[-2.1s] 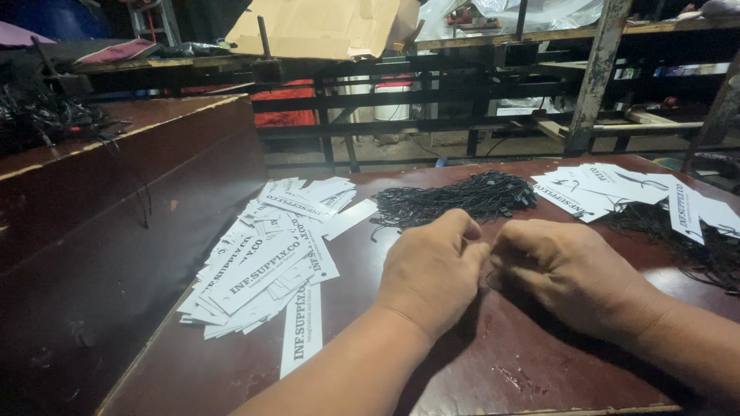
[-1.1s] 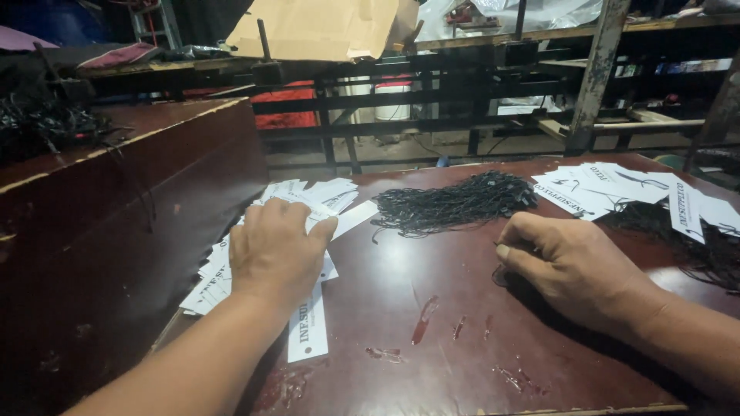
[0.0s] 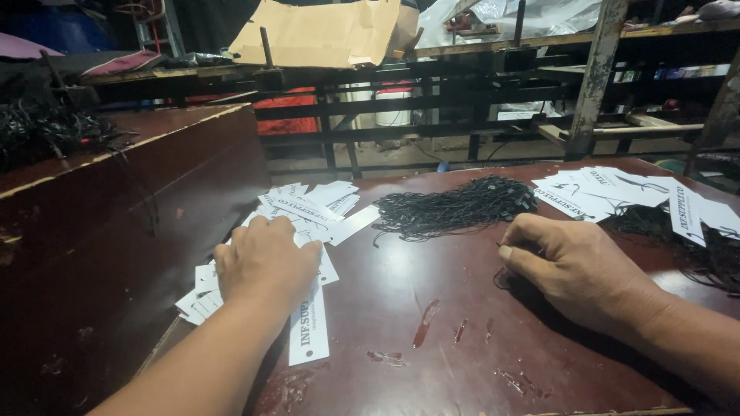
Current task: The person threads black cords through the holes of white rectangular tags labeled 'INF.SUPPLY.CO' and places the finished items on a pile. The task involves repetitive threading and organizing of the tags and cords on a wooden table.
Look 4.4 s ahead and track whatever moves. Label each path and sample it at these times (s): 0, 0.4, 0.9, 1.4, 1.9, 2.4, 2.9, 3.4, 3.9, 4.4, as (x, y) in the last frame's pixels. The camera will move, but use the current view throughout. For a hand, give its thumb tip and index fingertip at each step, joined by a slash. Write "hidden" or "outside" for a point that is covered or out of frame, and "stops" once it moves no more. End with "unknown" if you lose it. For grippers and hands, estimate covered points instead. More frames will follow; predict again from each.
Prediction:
black cord: (499, 275) (497, 275) (494, 271) (497, 265) (483, 266) (488, 278) (489, 277) (489, 276) (507, 276) (513, 284)
pile of white unstrung tags: (275, 247) (276, 248) (291, 245) (292, 243) (268, 257) (281, 261) (280, 265) (277, 273) (284, 246) (284, 246)
left hand: (312, 241)/(290, 244) (329, 239)/(297, 247) (296, 193)/(281, 196) (303, 174)/(295, 180) (316, 171)/(290, 175) (345, 173)/(313, 167) (332, 192)/(311, 186) (312, 182)/(292, 180) (355, 316)/(330, 233) (328, 325)/(301, 255)
right hand: (501, 251)/(508, 264) (502, 252)/(508, 263) (499, 252)/(503, 265) (505, 247)/(506, 263) (491, 249)/(492, 268) (495, 259)/(498, 278) (498, 259)/(498, 276) (499, 254)/(498, 268) (517, 249)/(520, 266) (521, 244)/(523, 263)

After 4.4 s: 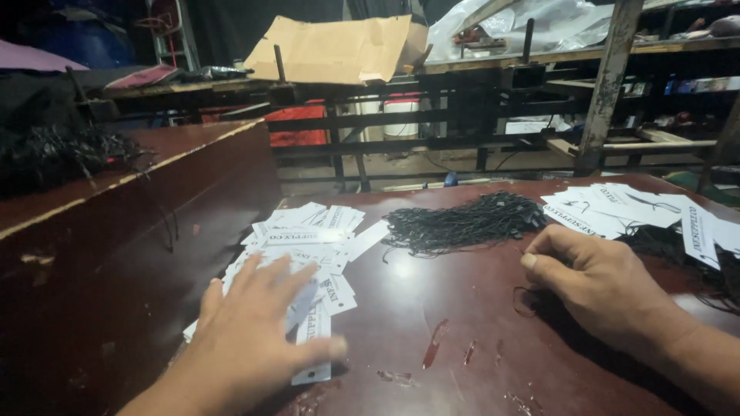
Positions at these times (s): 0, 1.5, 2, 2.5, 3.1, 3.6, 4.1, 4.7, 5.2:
white INF.SUPPLY.CO tag: hidden (278, 285) (288, 269) (304, 254) (441, 257) (425, 247) (445, 264) (457, 278) (458, 267)
left hand: (340, 334)/(313, 265) (305, 282)/(266, 279) (299, 282)/(272, 277) (314, 247)/(298, 261) (432, 260)/(441, 258) (427, 254)/(427, 246) (435, 271)/(437, 257) (431, 282)/(434, 257) (432, 257)/(411, 266)

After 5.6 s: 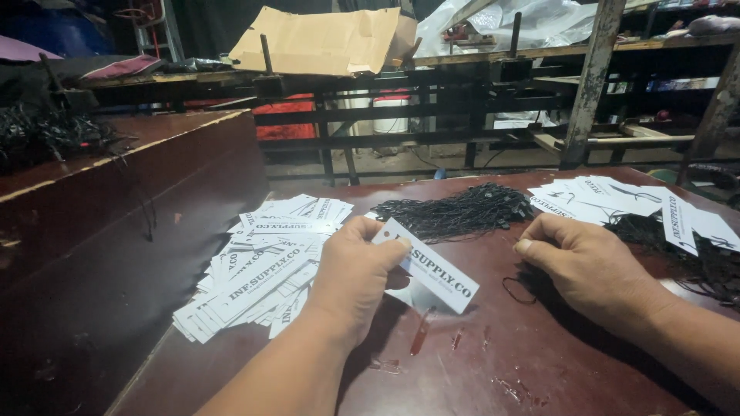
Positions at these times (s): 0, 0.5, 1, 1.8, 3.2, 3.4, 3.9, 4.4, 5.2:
white INF.SUPPLY.CO tag: (427, 266) (419, 262) (410, 264) (403, 260) (439, 292) (439, 297) stops
black cord: (512, 288) (512, 288) (511, 287) (512, 288) (460, 272) (460, 274) (459, 276) (455, 279) (458, 274)
left hand: (405, 245)/(394, 243) (399, 257)/(385, 216) (408, 245)/(406, 246) (401, 221)/(410, 227) (451, 256)/(469, 254) stops
right hand: (521, 245)/(522, 264) (522, 245)/(523, 264) (520, 246)/(522, 266) (521, 247)/(522, 264) (463, 255)/(473, 274) (461, 256)/(472, 275) (462, 262)/(468, 282) (460, 270)/(465, 284) (465, 264)/(468, 280)

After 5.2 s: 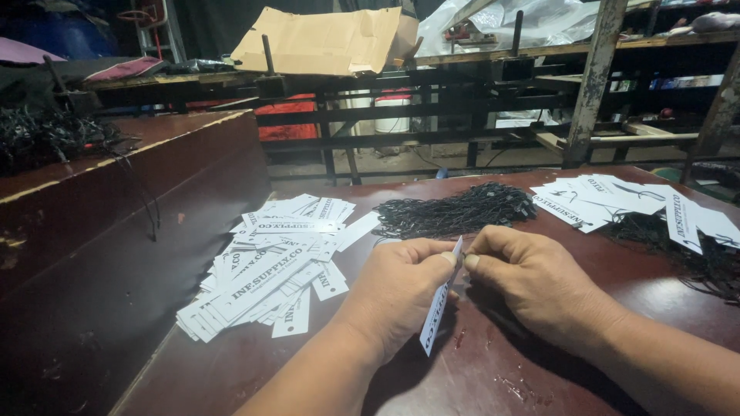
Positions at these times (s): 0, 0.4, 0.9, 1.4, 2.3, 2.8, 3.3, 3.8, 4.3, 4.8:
white INF.SUPPLY.CO tag: (439, 297) (440, 298) (437, 298) (463, 311) (472, 212) (551, 173) (576, 173) (496, 197) (504, 191) (528, 180)
black cord: (461, 273) (461, 274) (461, 273) (455, 274) (452, 280) (476, 248) (477, 243) (467, 257) (475, 257) (482, 251)
left hand: (455, 261)/(477, 256) (454, 261)/(477, 258) (453, 251)/(467, 263) (453, 260)/(447, 276) (444, 258)/(441, 278) (439, 259)/(441, 277) (406, 251)/(413, 260) (500, 285)/(476, 232) (460, 269)/(461, 285) (463, 270)/(460, 288)
right hand: (468, 263)/(471, 279) (462, 261)/(463, 270) (467, 263)/(470, 278) (455, 270)/(467, 287) (457, 264)/(443, 280) (517, 216)/(502, 232) (539, 212)/(529, 223) (475, 248)/(455, 253) (489, 238)/(482, 262) (510, 222)/(499, 241)

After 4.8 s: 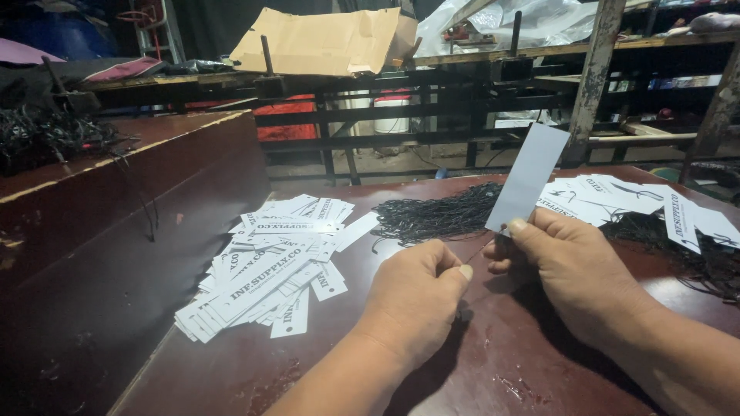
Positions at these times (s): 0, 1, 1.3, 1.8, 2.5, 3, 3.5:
white INF.SUPPLY.CO tag: (527, 180) (482, 223) (459, 248) (498, 215) (506, 205) (506, 204) (596, 198)
black cord: (481, 251) (497, 270) (481, 287) (490, 265) (488, 262) (472, 243) (523, 249)
left hand: (462, 270)/(459, 288) (470, 277)/(457, 300) (473, 278)/(487, 281) (466, 276)/(468, 296) (463, 280)/(466, 290) (417, 251)/(423, 269) (436, 265)/(436, 287)
right hand: (509, 222)/(498, 241) (502, 228)/(501, 249) (476, 256)/(458, 250) (504, 238)/(500, 219) (519, 232)/(523, 216) (517, 238)/(519, 222) (613, 227)/(609, 213)

